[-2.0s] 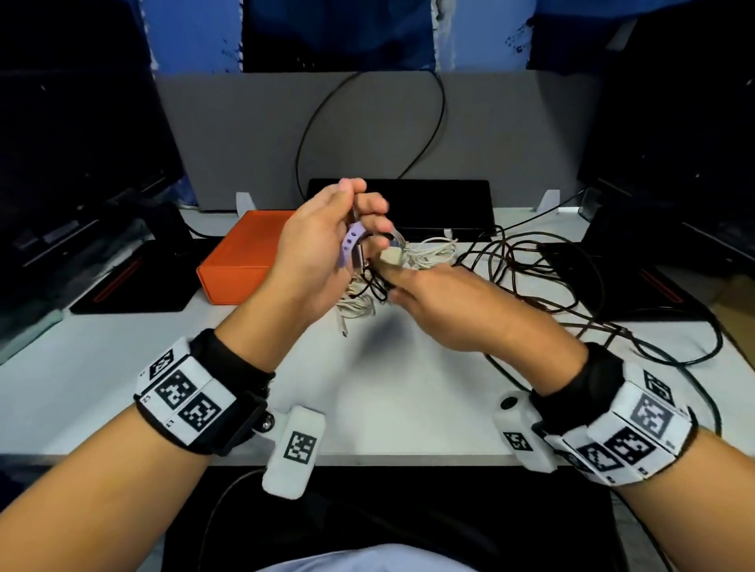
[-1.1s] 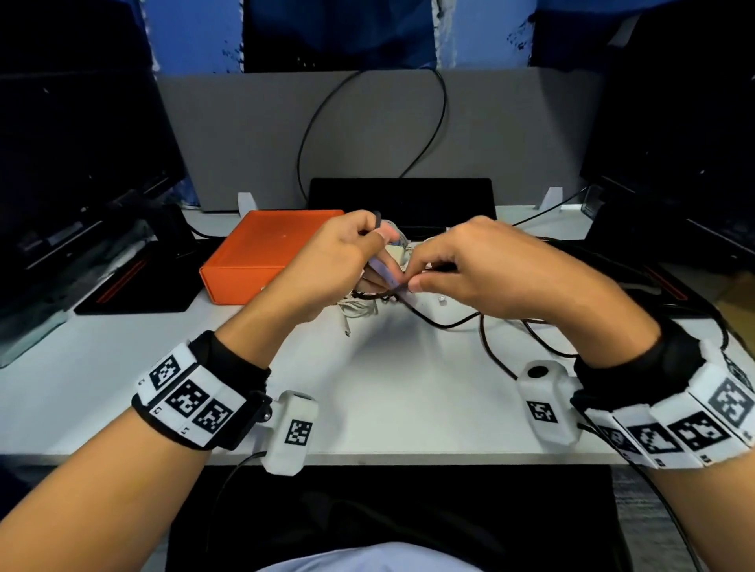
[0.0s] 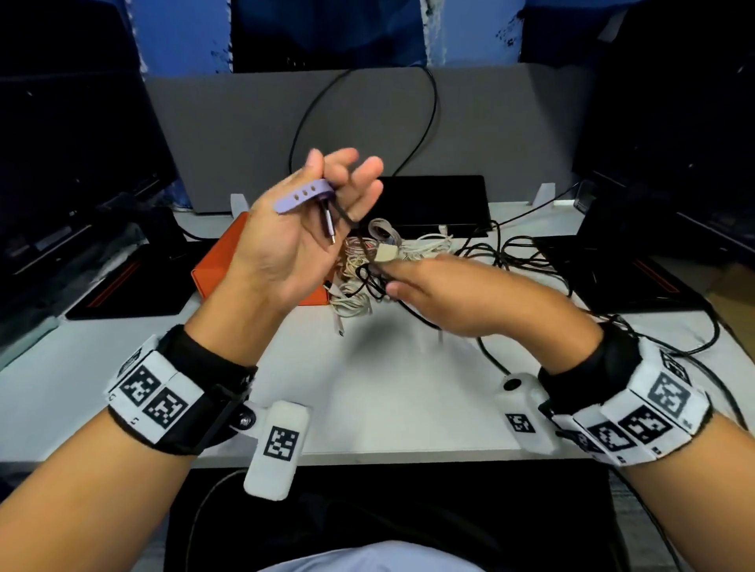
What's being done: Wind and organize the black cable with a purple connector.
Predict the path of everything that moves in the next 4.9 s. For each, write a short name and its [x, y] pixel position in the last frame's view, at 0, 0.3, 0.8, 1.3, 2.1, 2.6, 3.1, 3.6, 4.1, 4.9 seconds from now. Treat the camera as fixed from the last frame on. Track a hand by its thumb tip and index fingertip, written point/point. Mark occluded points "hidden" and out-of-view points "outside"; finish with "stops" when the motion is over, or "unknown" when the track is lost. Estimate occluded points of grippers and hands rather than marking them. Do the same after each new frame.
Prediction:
dark braided cable with purple tie: [348, 222] [387, 254] [379, 267] [374, 276] [330, 224] [378, 261] [346, 212] [368, 237] [367, 229] [343, 212]
left hand: [321, 164]/[361, 168] [390, 248]/[387, 260] [376, 269]/[377, 289] [388, 265]/[387, 297] [321, 158]/[340, 146] [392, 270]/[391, 309] [329, 182]/[333, 201] [359, 183]/[409, 209] [382, 234]/[377, 252] [321, 158]/[358, 151]
right hand: [385, 287]/[382, 291] [397, 277]/[405, 288] [397, 257]/[403, 272] [394, 246]/[400, 259] [359, 317]/[372, 333] [397, 278]/[407, 283] [474, 248]/[481, 184] [400, 232]/[375, 222] [391, 263]/[404, 279] [399, 237]/[398, 263]

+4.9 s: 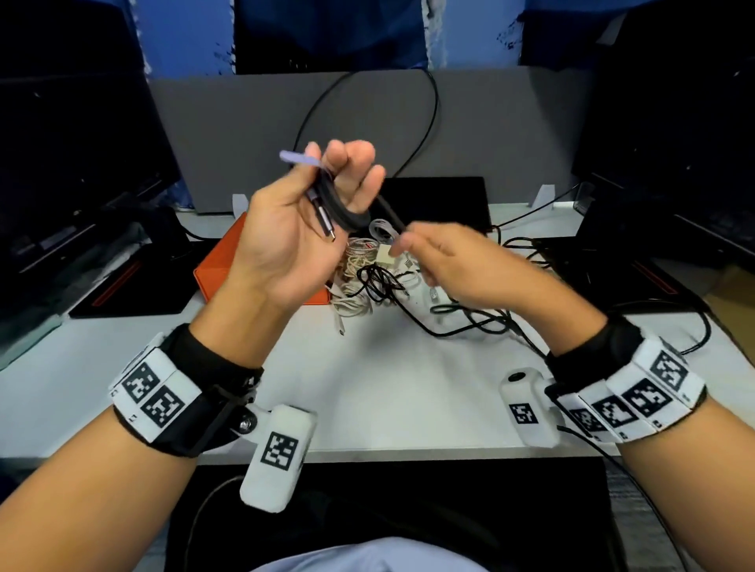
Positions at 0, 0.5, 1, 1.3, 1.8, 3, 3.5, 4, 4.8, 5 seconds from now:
dark braided cable with purple tie: [344, 212] [368, 273] [401, 266] [369, 222] [320, 181] [197, 132] [233, 130] [189, 113] [362, 222] [371, 233]
left hand: [323, 159]/[359, 152] [395, 234]/[383, 299] [416, 244]/[419, 285] [343, 155]/[401, 157] [357, 191]/[355, 194] [238, 137]/[212, 155] [276, 131]/[255, 153] [244, 119]/[224, 137] [385, 202]/[382, 237] [386, 213]/[404, 254]
right hand: [399, 238]/[398, 263] [388, 252]/[400, 246] [402, 193]/[419, 264] [416, 182]/[413, 231] [386, 312]/[376, 330] [532, 225]/[530, 238] [484, 219]/[486, 218] [440, 203]/[440, 218] [400, 235]/[404, 247] [412, 205]/[412, 218]

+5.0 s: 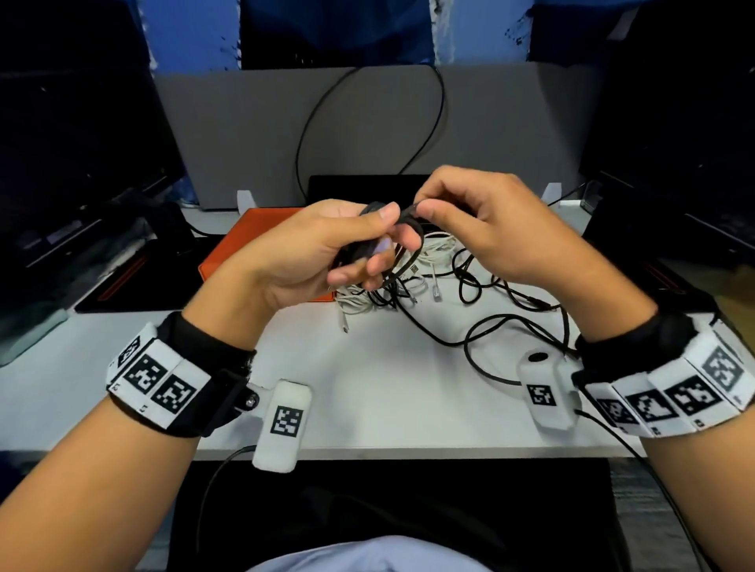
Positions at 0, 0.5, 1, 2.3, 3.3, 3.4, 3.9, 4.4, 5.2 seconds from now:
dark braided cable with purple tie: [377, 230] [376, 222] [389, 228] [360, 254] [369, 223] [378, 241] [330, 184] [361, 225] [414, 227]
left hand: [393, 210]/[410, 251] [357, 163]/[405, 174] [380, 185]/[388, 219] [388, 268]/[378, 300] [400, 195]/[405, 231] [402, 196]/[418, 232] [328, 145]/[359, 138] [390, 238]/[369, 269] [404, 194]/[454, 235]
right hand: [419, 201]/[419, 214] [397, 229]/[381, 229] [398, 195]/[369, 206] [392, 265]/[420, 274] [429, 179]/[407, 188] [431, 172]/[416, 188] [370, 268]/[359, 275] [394, 232]/[396, 236] [436, 157]/[403, 237]

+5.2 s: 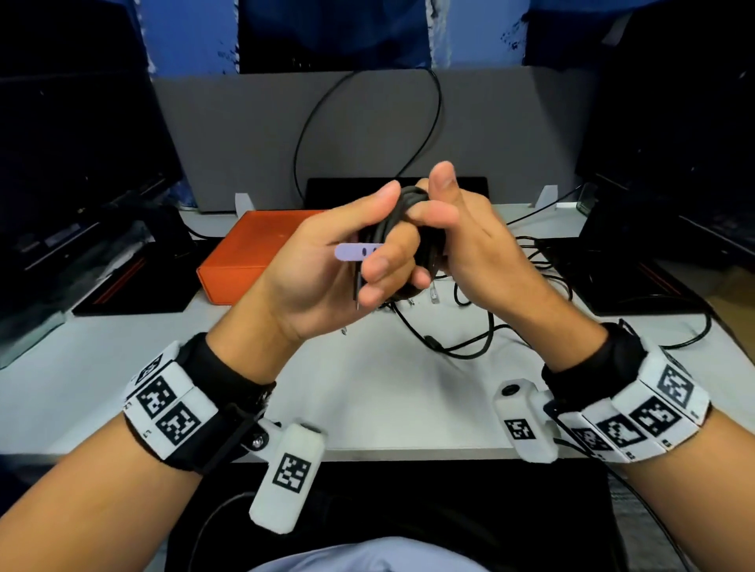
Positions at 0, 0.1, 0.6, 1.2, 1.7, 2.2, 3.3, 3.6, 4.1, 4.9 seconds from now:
dark braided cable with purple tie: [410, 230] [410, 233] [307, 160] [399, 255] [397, 244] [416, 247] [396, 259] [401, 259] [414, 251] [430, 226]
left hand: [400, 197]/[450, 238] [399, 194]/[469, 238] [342, 162]/[356, 164] [401, 226]/[414, 275] [387, 188]/[403, 229] [385, 190]/[376, 227] [406, 249]/[406, 234] [405, 248]/[423, 241] [385, 185]/[417, 260] [382, 230]/[395, 254]
right hand: [432, 161]/[399, 240] [438, 159]/[401, 251] [361, 302]/[380, 322] [403, 193]/[376, 246] [399, 190]/[387, 212] [400, 210]/[418, 221] [386, 211]/[393, 236] [390, 209]/[405, 231] [410, 177]/[425, 235] [430, 158]/[443, 200]

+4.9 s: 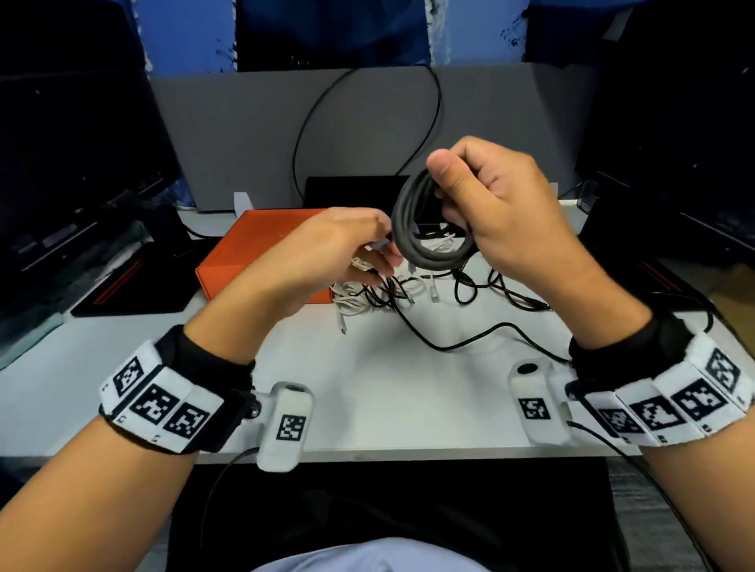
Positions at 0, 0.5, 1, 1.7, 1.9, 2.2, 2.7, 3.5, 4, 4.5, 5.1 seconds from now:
dark braided cable with purple tie: [431, 224] [408, 250] [412, 261] [394, 232] [383, 218] [385, 217] [390, 221] [364, 238] [355, 213] [376, 200] [382, 196]
left hand: [382, 229]/[395, 252] [404, 184]/[416, 192] [405, 187]/[416, 214] [371, 173]/[375, 191] [354, 154]/[367, 177] [365, 152]/[372, 177] [383, 168]/[388, 177] [399, 196]/[370, 198] [373, 154]/[339, 171] [366, 204]/[372, 166] [364, 195]/[371, 192]
right hand: [430, 156]/[444, 198] [408, 170]/[420, 221] [418, 168]/[416, 235] [423, 206]/[412, 207] [417, 192]/[410, 210] [404, 196]/[373, 205] [374, 238]/[364, 252] [396, 253]/[397, 268] [397, 231]/[374, 252] [420, 204]/[402, 221] [428, 181]/[400, 209]

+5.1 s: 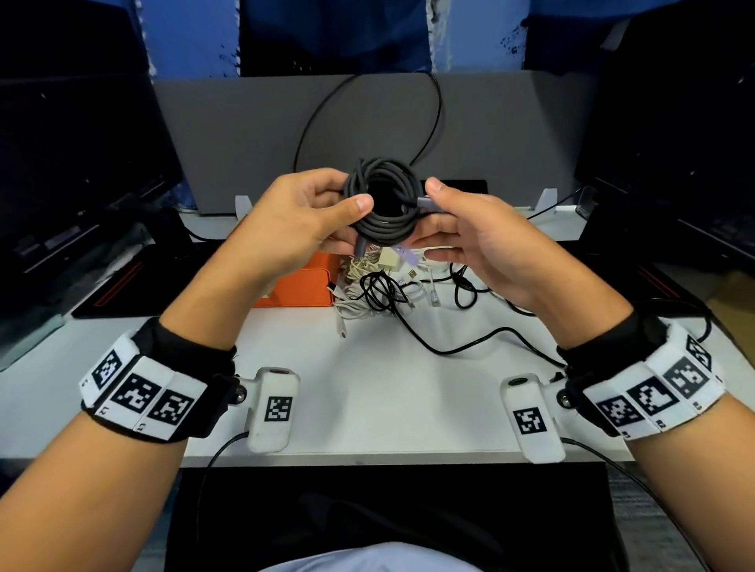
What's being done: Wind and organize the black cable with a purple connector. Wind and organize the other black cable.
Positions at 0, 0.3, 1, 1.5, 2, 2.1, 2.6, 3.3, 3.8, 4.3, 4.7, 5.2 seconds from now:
dark braided cable with purple tie: [385, 202] [365, 207] [365, 226] [402, 259] [399, 256] [400, 251] [452, 246] [436, 266] stops
long glossy black cable: [503, 329] [503, 329] [507, 327] [535, 318] [534, 336] [540, 342] [529, 328] [529, 306] [532, 293] [527, 254] [524, 236] [540, 228]
left hand: [367, 200]/[373, 197] [347, 203]/[353, 202] [357, 216]/[351, 216] [399, 243]/[388, 245] [384, 242]/[385, 249] [385, 232]/[388, 239] [430, 240]/[443, 250] [417, 255]/[422, 268] [462, 226]/[445, 243] [469, 156]/[486, 189] [440, 150]/[443, 160] [398, 164]/[409, 196]
right hand: [430, 187]/[402, 214] [425, 203]/[406, 236] [504, 356]/[508, 346] [528, 342]/[544, 338] [481, 362]/[485, 320] [501, 368]/[495, 332] [487, 289]/[469, 274] [537, 273]/[541, 282] [526, 250]/[531, 259] [500, 118]/[513, 122] [473, 54]/[511, 102] [489, 172]/[501, 151]

